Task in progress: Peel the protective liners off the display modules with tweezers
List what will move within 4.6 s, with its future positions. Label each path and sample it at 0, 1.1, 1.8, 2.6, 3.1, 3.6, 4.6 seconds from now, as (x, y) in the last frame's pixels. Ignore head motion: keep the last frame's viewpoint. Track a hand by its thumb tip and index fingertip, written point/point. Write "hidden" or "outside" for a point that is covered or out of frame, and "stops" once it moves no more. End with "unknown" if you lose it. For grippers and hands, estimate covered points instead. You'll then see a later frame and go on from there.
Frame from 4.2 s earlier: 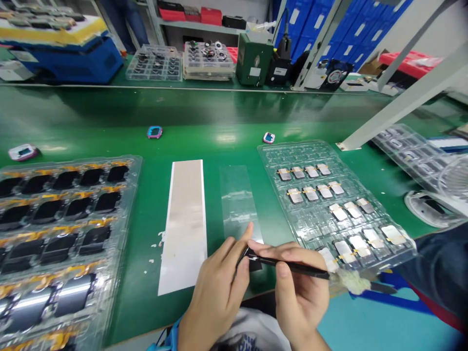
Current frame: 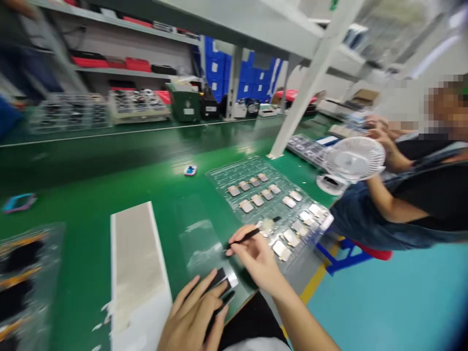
black tweezers with a wrapped handle: (252, 234) (245, 245) (245, 244) (255, 253) (250, 259) (236, 263) (233, 255)
small silver-backed display module: (225, 298) (225, 298) (225, 297) (211, 288) (199, 289) (193, 286) (194, 282)
left hand: (213, 310)/(222, 307) (215, 303)/(224, 305) (214, 302)/(225, 298) (211, 283)/(208, 301) (206, 285)/(211, 280) (189, 283)/(196, 255) (187, 286)/(191, 251)
right hand: (230, 246)/(232, 243) (228, 257)/(230, 257) (228, 257)/(230, 256) (235, 263)/(242, 259) (222, 271)/(229, 267) (209, 275)/(212, 273) (208, 268)/(213, 266)

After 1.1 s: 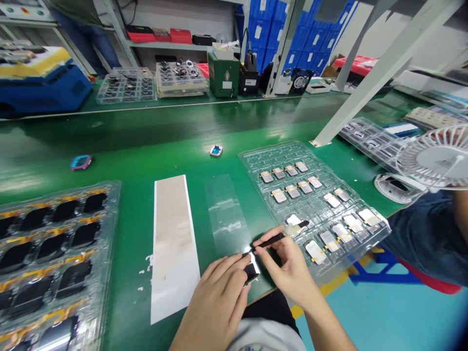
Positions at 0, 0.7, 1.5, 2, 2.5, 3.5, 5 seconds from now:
black tweezers with a wrapped handle: (279, 237) (279, 236) (298, 253) (294, 260) (276, 259) (271, 248) (272, 253)
small silver-backed display module: (249, 279) (249, 278) (238, 267) (226, 266) (218, 260) (220, 255) (222, 255)
left hand: (241, 283)/(250, 288) (241, 282)/(252, 282) (240, 264)/(236, 279) (235, 265)/(240, 261) (219, 258)/(227, 233) (218, 261)/(223, 229) (216, 261)/(223, 231)
right hand: (260, 244)/(261, 244) (259, 244)/(261, 243) (272, 257)/(281, 254) (257, 261)/(269, 262) (242, 259)/(248, 262) (241, 252)/(247, 252) (240, 255)/(244, 257)

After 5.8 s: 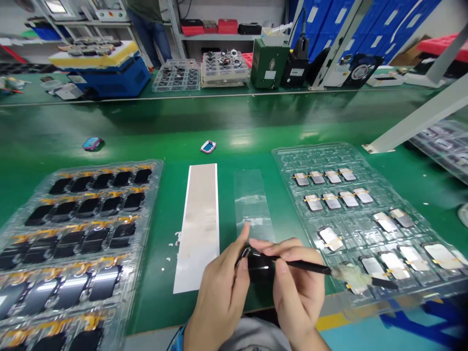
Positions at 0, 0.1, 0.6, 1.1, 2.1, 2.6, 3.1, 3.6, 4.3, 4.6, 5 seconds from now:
black tweezers with a wrapped handle: (322, 270) (331, 275) (379, 240) (403, 230) (313, 278) (319, 254) (315, 255) (332, 254) (333, 290) (328, 291) (327, 289)
small silver-backed display module: (245, 253) (242, 258) (354, 232) (348, 232) stops
small silver-backed display module: (385, 221) (385, 221) (385, 221) (389, 221) (267, 286) (268, 291) (269, 287) (266, 280) (247, 259) (250, 258) (250, 256)
left hand: (241, 260)/(247, 225) (240, 261)/(242, 224) (260, 254)/(237, 213) (267, 256)/(234, 214) (264, 285)/(260, 300) (263, 289)/(268, 291) (258, 282)/(268, 289) (262, 282)/(269, 284) (251, 259)/(262, 232) (252, 262)/(255, 223) (249, 261)/(253, 224)
right hand: (286, 258)/(285, 260) (289, 257)/(277, 258) (367, 233)/(372, 247) (388, 226)/(396, 228) (276, 285)/(274, 278) (289, 253)/(291, 254) (285, 257)/(288, 257) (304, 252)/(314, 255) (281, 272)/(298, 279) (277, 268)/(292, 276) (276, 265)/(290, 273)

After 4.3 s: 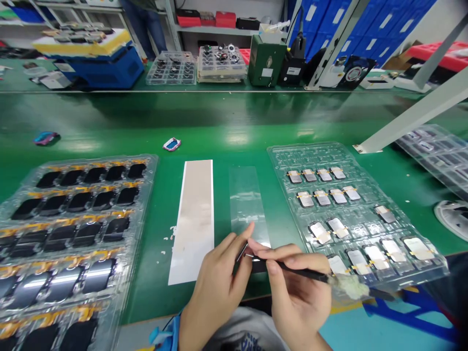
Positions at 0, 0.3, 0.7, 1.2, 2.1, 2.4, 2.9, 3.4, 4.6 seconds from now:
black tweezers with a wrapped handle: (320, 277) (316, 277) (315, 276) (314, 277) (313, 279) (330, 268) (385, 251) (401, 217) (295, 243)
small silver-backed display module: (242, 252) (244, 249) (245, 248) (245, 248) (245, 248) (246, 250) (355, 226) (354, 222) (354, 222)
small silver-backed display module: (385, 214) (385, 214) (385, 214) (385, 214) (385, 214) (385, 214) (385, 214) (393, 211) (260, 281)
left hand: (246, 251)/(257, 226) (247, 254)/(250, 217) (243, 253)/(248, 218) (245, 251)/(249, 217) (245, 254)/(250, 218) (247, 253)/(255, 218) (255, 254)/(249, 215) (258, 245)/(241, 211) (258, 281)/(259, 286)
right hand: (273, 261)/(289, 267) (269, 258)/(283, 265) (269, 256)/(281, 262) (269, 256)/(282, 264) (267, 257)/(278, 266) (293, 253)/(287, 251) (363, 233)/(360, 237) (390, 214)/(393, 217) (290, 245)/(273, 257)

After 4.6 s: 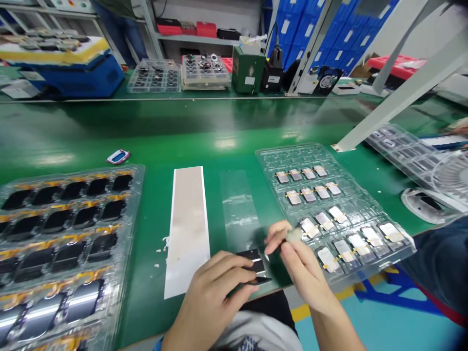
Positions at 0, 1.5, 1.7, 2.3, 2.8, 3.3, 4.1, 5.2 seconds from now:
black tweezers with a wrapped handle: (287, 239) (306, 245) (306, 256) (314, 272) (309, 266) (311, 272) (311, 262) (395, 207)
small silver-backed display module: (257, 281) (253, 264) (246, 262) (241, 254) (242, 250) (243, 251) (241, 252) (368, 204)
left hand: (256, 281)/(257, 285) (251, 265)/(252, 273) (247, 262)/(251, 265) (243, 254)/(252, 229) (244, 257)/(250, 222) stops
right hand: (283, 242)/(268, 256) (293, 242)/(297, 243) (287, 253)/(294, 254) (275, 258)/(287, 265) (272, 253)/(282, 259) (272, 255)/(284, 261) (277, 251)/(286, 253) (372, 202)/(378, 215)

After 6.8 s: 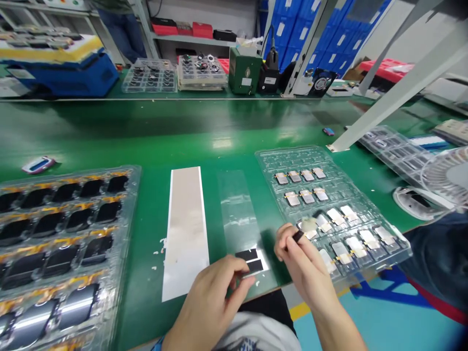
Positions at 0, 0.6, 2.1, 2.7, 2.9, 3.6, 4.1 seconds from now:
black tweezers with a wrapped handle: (300, 233) (295, 239) (313, 271) (314, 274) (312, 275) (327, 264) (381, 229)
small silver-backed display module: (250, 275) (257, 276) (242, 257) (243, 252) (244, 252) (243, 252) (351, 210)
left hand: (248, 273)/(248, 277) (249, 273)/(255, 280) (245, 258)/(250, 223) (241, 257)/(250, 223) (243, 259)/(251, 223) (242, 259)/(251, 225) (238, 257)/(226, 217)
right hand: (285, 239)/(276, 249) (270, 245)/(274, 245) (270, 257)/(282, 261) (270, 257)/(282, 260) (267, 258)/(277, 264) (291, 252)/(284, 252) (355, 218)/(354, 223)

